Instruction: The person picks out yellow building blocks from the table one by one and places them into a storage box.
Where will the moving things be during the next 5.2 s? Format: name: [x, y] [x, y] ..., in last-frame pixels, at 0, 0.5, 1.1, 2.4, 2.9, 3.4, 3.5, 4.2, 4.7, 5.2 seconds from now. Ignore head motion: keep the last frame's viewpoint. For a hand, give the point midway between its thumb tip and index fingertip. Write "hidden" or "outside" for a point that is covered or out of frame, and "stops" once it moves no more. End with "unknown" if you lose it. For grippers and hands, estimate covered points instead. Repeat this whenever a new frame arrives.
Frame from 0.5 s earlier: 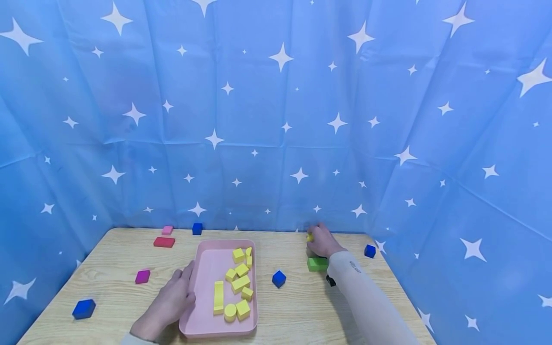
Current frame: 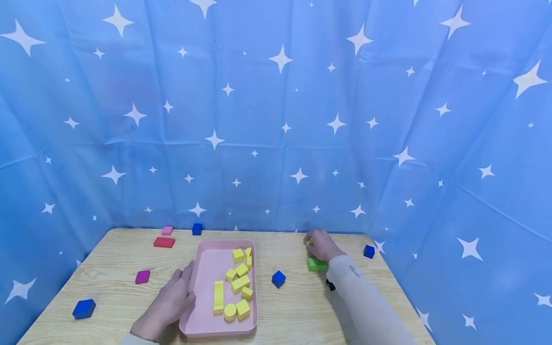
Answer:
small yellow cylinder block: [309, 241] [309, 243] [309, 243] [289, 248] [277, 257] [260, 266] [258, 268] [241, 289] [239, 311] [241, 315]
right hand: [313, 244] [312, 244] [310, 244] [289, 249] [277, 258] [260, 268] [257, 270] [240, 295] [239, 321] [239, 326]

